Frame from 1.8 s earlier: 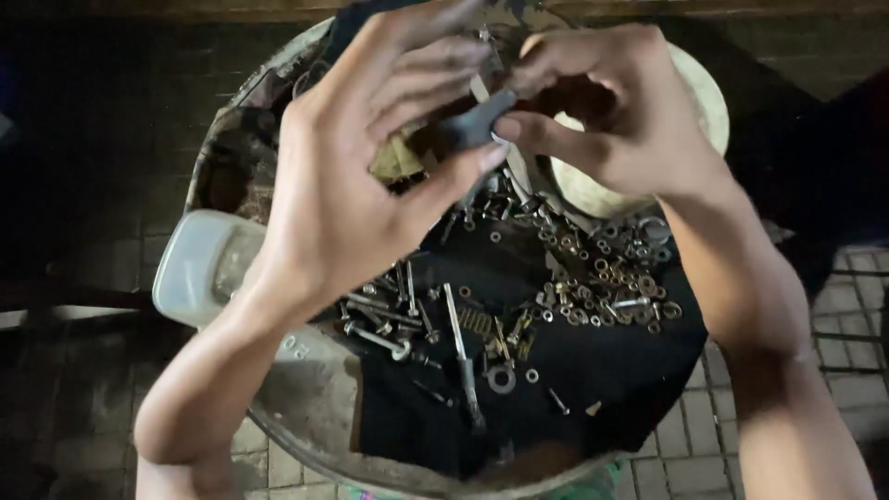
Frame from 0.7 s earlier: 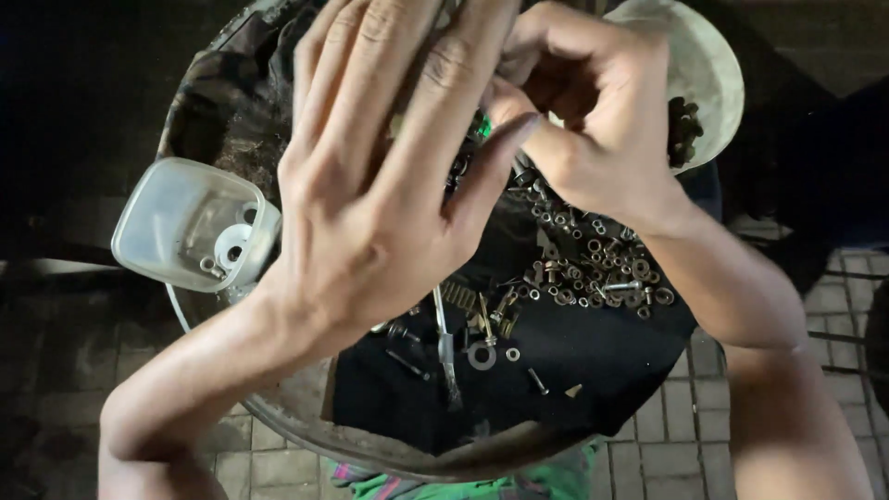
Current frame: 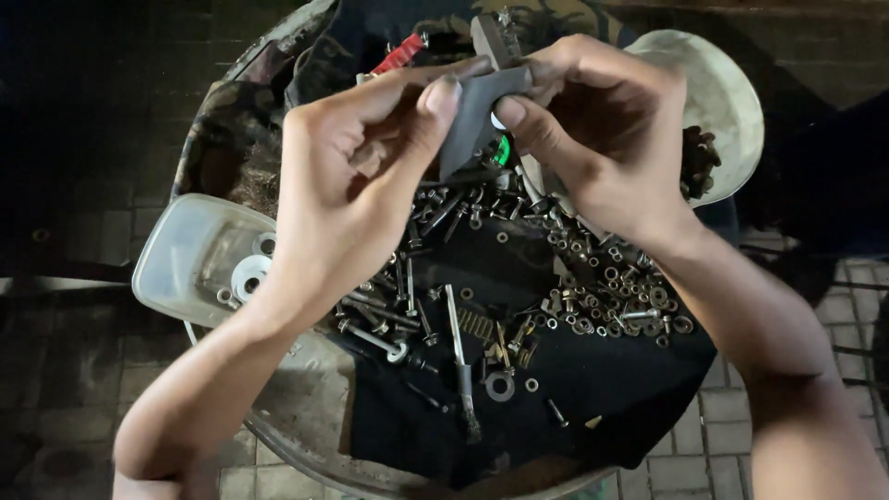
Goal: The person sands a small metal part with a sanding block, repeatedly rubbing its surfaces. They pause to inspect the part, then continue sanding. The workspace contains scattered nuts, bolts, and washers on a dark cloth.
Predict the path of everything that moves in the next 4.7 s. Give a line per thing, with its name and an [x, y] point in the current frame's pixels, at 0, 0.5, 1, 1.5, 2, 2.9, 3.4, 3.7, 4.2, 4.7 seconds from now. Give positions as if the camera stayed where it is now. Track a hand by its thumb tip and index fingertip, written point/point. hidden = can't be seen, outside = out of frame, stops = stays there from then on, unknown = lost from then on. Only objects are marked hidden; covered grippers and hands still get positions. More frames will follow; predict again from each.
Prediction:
gray sandpaper piece: [475, 117] [482, 134] [478, 118] [481, 116] [494, 111] [489, 106] [505, 107] [505, 115] [507, 95] [512, 98]
small metal washer: [499, 119] [502, 105] [499, 110] hidden hidden [495, 136] hidden hidden hidden [484, 144]
left hand: [455, 103]/[486, 74] [465, 115]/[487, 137] [466, 115]/[475, 143] [466, 132]/[481, 143] [454, 142]/[468, 160] [471, 146]/[483, 145] [494, 179]/[499, 94] [498, 194]/[485, 83] [473, 177]/[477, 67] [469, 174]/[477, 64]
right hand: [497, 104]/[510, 103] [511, 111]/[517, 96] [514, 123]/[509, 120] [504, 151]/[517, 142] [463, 269]/[489, 182] [505, 147]/[518, 134] [550, 163]/[537, 129] [546, 140]/[545, 131] [504, 198]/[498, 160] [503, 182]/[493, 149]

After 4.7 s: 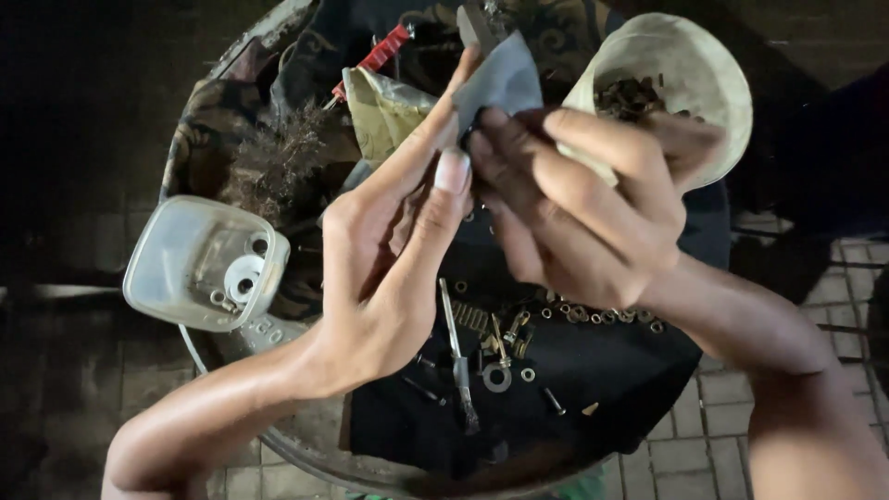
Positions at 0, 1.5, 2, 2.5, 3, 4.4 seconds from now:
gray sandpaper piece: [497, 92] [484, 106] [483, 116] [472, 124] [481, 126] [504, 90]
small metal washer: [472, 139] hidden hidden [490, 87] hidden hidden
left hand: [456, 169]/[462, 59] [431, 161]/[464, 72] [445, 165]/[470, 81] [441, 163]/[462, 79] [445, 164]/[472, 78] [454, 145]/[472, 70]
right hand: [493, 176]/[482, 143] [487, 148]/[479, 196] [494, 162]/[526, 162] [506, 153]/[527, 146] [518, 131]/[531, 130] [490, 167]/[509, 141]

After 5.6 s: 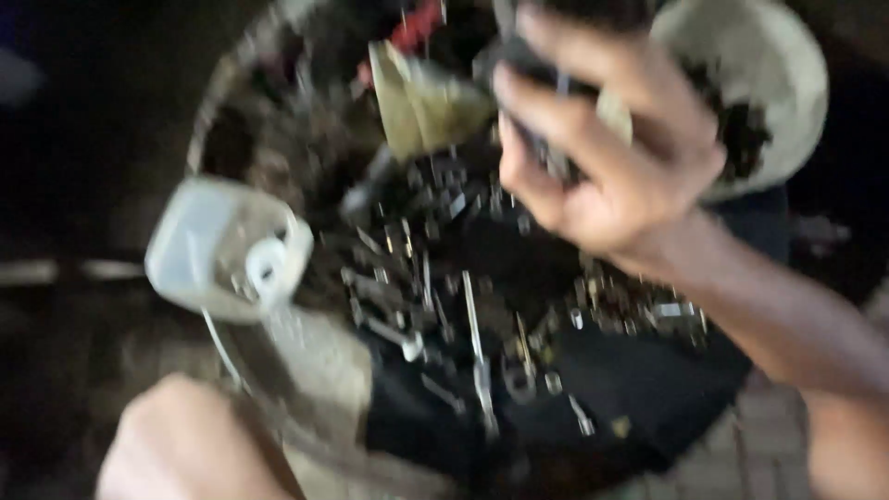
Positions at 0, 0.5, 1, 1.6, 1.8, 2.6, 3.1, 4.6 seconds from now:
gray sandpaper piece: [525, 76] [540, 63] [565, 59] [534, 81] [525, 65] [509, 76] [524, 87] [531, 82]
right hand: [508, 117]/[501, 82] [524, 88]/[522, 62] [543, 91]/[537, 60] [536, 142]/[548, 70] [539, 186]/[547, 76] [563, 140]/[588, 123] [558, 139]/[611, 123] [558, 176]/[534, 149]

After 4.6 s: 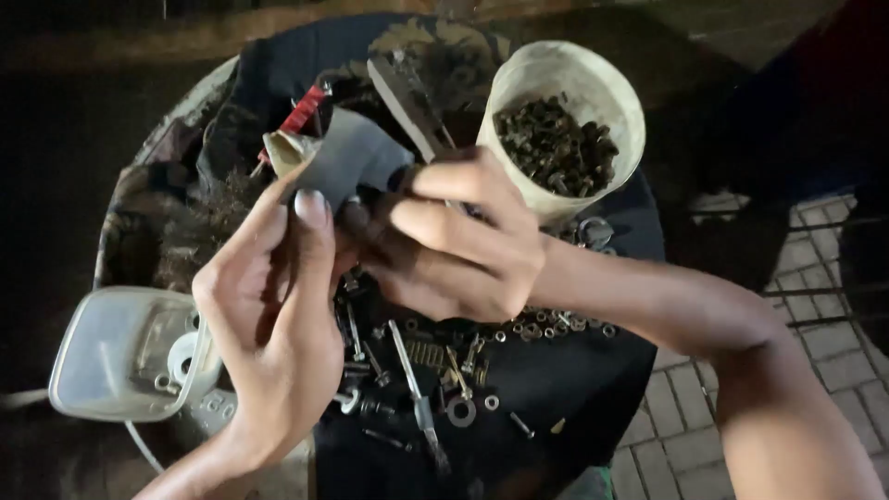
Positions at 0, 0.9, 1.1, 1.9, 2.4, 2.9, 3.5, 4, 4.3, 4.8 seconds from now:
gray sandpaper piece: [350, 164] [342, 186] [351, 172] [357, 181] [371, 188] [368, 201] [373, 169] [361, 180] [377, 170] [371, 166]
left hand: [311, 208]/[346, 175] [311, 216]/[340, 191] [323, 212]/[356, 179] [345, 229]/[343, 150] [362, 230]/[358, 153] [375, 241]/[345, 146] [374, 247]/[347, 140] [379, 248]/[350, 142] [377, 252]/[350, 146] [365, 251]/[341, 142]
right hand: [390, 232]/[372, 212] [399, 211]/[395, 185] [406, 223]/[423, 213] [399, 213]/[411, 187] [401, 197]/[408, 179] [396, 210]/[433, 205] [388, 238]/[393, 207] [393, 228]/[419, 213] [403, 239]/[424, 227] [390, 247]/[406, 217]

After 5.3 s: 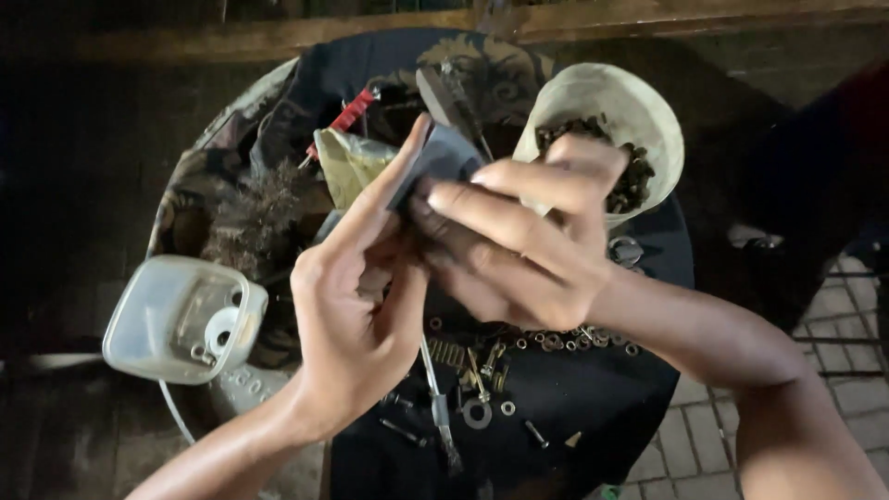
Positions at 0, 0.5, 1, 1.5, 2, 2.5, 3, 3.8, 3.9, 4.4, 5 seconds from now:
gray sandpaper piece: [436, 167] [429, 161] [428, 165] [436, 170] [427, 179] [423, 175] [409, 164] [399, 164] stops
small metal washer: hidden hidden hidden hidden hidden hidden hidden [413, 216] [439, 167] [425, 182] [428, 172]
left hand: [417, 246]/[409, 141] [414, 238]/[405, 138] [418, 246]/[409, 146] [418, 266]/[417, 145] [425, 252]/[417, 148] [420, 249]/[401, 141] [397, 231]/[375, 128] [387, 213]/[355, 132] [387, 212]/[375, 144] [375, 205]/[349, 130] [381, 211]/[360, 138]
right hand: [440, 228]/[451, 213] [441, 230]/[454, 203] [438, 243]/[449, 213] [456, 286]/[436, 216] [453, 259]/[449, 224] [450, 247]/[455, 217] [445, 260]/[461, 223] [457, 262]/[480, 232] [467, 245]/[483, 199] [452, 250]/[446, 199] [451, 252]/[459, 203]

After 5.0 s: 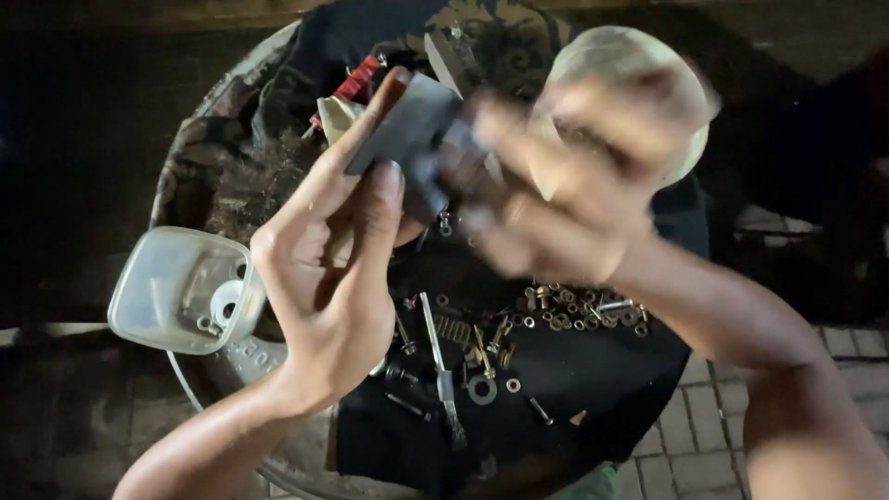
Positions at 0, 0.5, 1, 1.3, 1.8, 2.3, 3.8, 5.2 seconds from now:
gray sandpaper piece: [408, 139] [411, 137] [393, 163] [392, 204] [458, 209] [485, 213] [434, 149] [436, 87]
small metal washer: [442, 143] [445, 134] [460, 168] [468, 185] [480, 212] [514, 217] hidden [449, 131]
left hand: [391, 183]/[370, 103] [384, 172]/[374, 101] [373, 154]/[401, 81] [387, 160]/[414, 114] [452, 196]/[477, 159] [488, 226]/[500, 192] [464, 194]/[454, 167] [434, 134]/[428, 122]
right hand: [465, 228]/[473, 176] [473, 213]/[507, 179] [449, 239]/[419, 201] [413, 206]/[436, 182] [492, 220]/[484, 219] [522, 228]/[531, 221] [444, 201]/[426, 132] [438, 148]/[448, 129]

